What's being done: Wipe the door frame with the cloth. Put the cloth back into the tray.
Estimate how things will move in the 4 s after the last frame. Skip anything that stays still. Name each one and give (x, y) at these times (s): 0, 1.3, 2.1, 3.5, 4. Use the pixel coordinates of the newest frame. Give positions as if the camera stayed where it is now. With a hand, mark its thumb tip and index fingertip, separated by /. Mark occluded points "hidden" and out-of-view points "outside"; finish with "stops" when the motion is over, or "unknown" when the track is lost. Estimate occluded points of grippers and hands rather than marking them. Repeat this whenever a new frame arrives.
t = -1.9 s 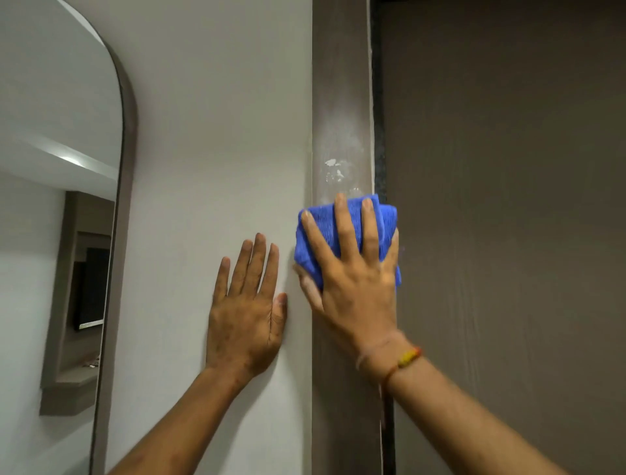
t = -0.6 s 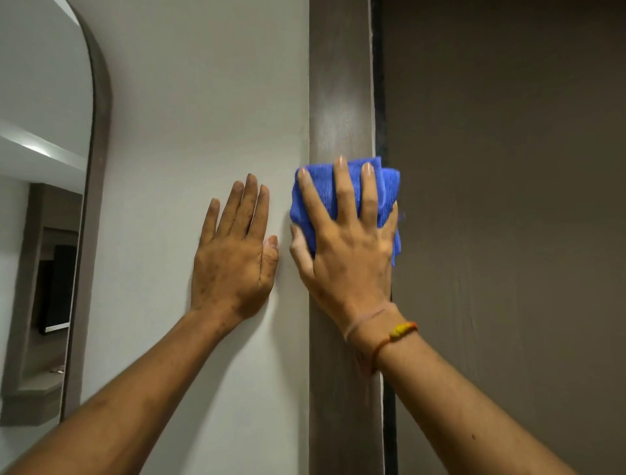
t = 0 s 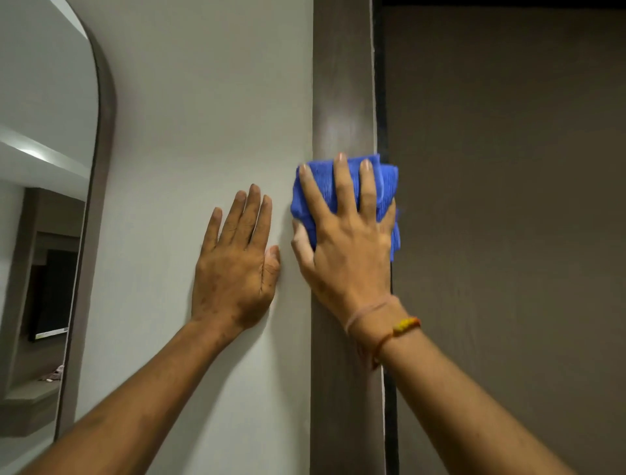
blue cloth: (345, 205) (346, 237) (359, 325) hidden hidden
right hand: (294, 222)/(308, 164) (296, 262)/(307, 203) (330, 362)/(321, 299) unknown

